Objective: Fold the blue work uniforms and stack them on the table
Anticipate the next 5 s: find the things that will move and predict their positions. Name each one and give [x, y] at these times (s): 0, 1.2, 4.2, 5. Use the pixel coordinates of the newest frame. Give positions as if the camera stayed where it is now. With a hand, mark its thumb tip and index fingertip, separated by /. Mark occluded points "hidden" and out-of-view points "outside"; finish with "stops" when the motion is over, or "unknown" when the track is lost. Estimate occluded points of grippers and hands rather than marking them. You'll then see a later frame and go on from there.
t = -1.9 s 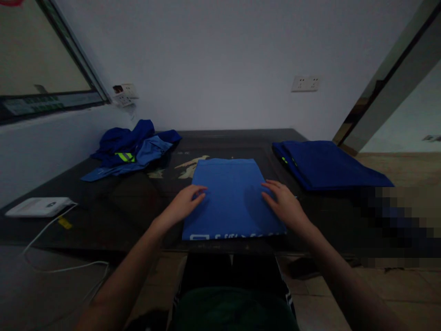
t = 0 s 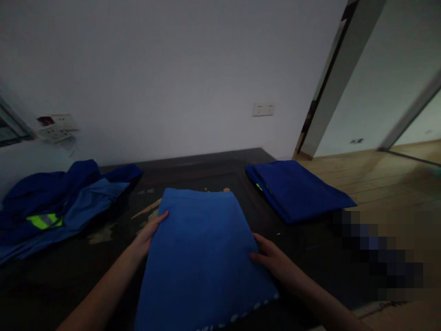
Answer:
folded light blue shirt with white lettering: [203, 250] [299, 184] stops
dark blue work shirt with reflective stripes: [52, 198] [52, 198] [168, 217] [195, 242]
left hand: [173, 214]/[179, 214] [263, 174]/[252, 167] [98, 114]/[105, 108] [156, 235]/[161, 233]
right hand: [249, 254]/[239, 233] [337, 187]/[332, 185] [270, 201]/[268, 193] [269, 216]/[267, 201]

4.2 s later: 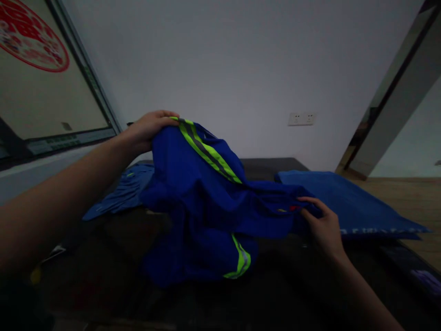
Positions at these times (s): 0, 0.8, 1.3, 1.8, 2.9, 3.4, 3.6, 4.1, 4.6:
dark blue work shirt with reflective stripes: [207, 202] [224, 229] [211, 240] [215, 271] [210, 267] [213, 273] [214, 274] [210, 273] [210, 267]
left hand: [181, 125]/[183, 121] [195, 216]/[197, 216] [157, 199]/[159, 203] unknown
right hand: [297, 206]/[296, 199] [295, 218]/[294, 206] [269, 191]/[270, 193] [294, 220]/[291, 215] [289, 213]/[288, 213] unknown

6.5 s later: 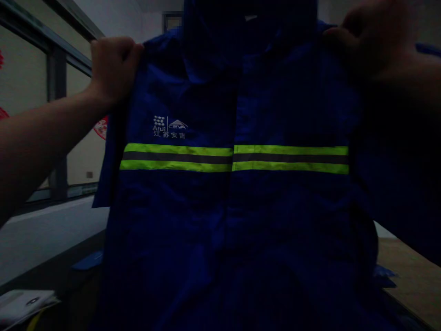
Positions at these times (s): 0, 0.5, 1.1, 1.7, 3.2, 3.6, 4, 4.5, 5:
dark blue work shirt with reflective stripes: [231, 198] [238, 233] [247, 274] outside outside outside outside outside outside

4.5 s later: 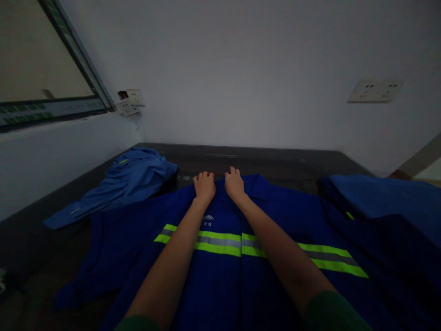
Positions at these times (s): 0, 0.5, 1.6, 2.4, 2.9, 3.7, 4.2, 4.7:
dark blue work shirt with reflective stripes: [240, 267] [241, 267] [237, 276] [240, 275] [240, 270] [249, 261] [254, 266] [264, 277]
left hand: [212, 182]/[214, 178] [220, 187]/[218, 177] [233, 187]/[233, 178] [276, 196]/[273, 185] [284, 190]/[285, 184] [303, 189]/[300, 191] [338, 196]/[332, 198] [331, 193]/[333, 192]
right hand: [228, 177]/[224, 176] [222, 184]/[225, 176] [342, 206]/[340, 186] outside outside outside outside outside

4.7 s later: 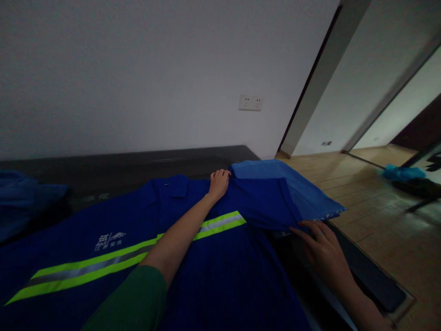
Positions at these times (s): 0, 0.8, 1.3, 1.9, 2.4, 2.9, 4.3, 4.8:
dark blue work shirt with reflective stripes: [179, 267] [160, 299] [171, 290] [161, 295] [161, 295] [161, 295] [165, 318] [162, 312]
left hand: [229, 178]/[231, 177] [174, 192]/[182, 179] outside [13, 269]/[22, 250] outside outside/[20, 291] unknown
right hand: [307, 239]/[290, 229] [240, 261]/[236, 244] [133, 245]/[133, 229] [113, 233]/[120, 220] unknown

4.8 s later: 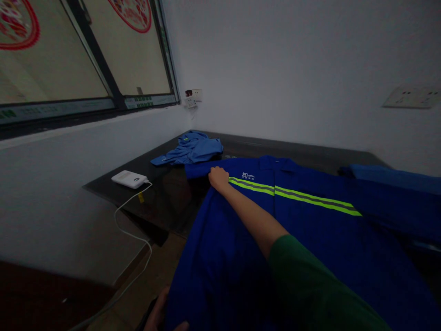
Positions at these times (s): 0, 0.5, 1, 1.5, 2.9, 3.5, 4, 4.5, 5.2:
dark blue work shirt with reflective stripes: [274, 225] [307, 240] [306, 242] [301, 242] [290, 231] stops
right hand: [212, 172]/[211, 172] [289, 170]/[280, 170] [276, 187]/[271, 195] [263, 195]/[266, 194] [270, 159]/[271, 159] [249, 182]/[253, 180] [243, 197]/[248, 201] [243, 193]/[244, 192] [266, 204]/[260, 191]

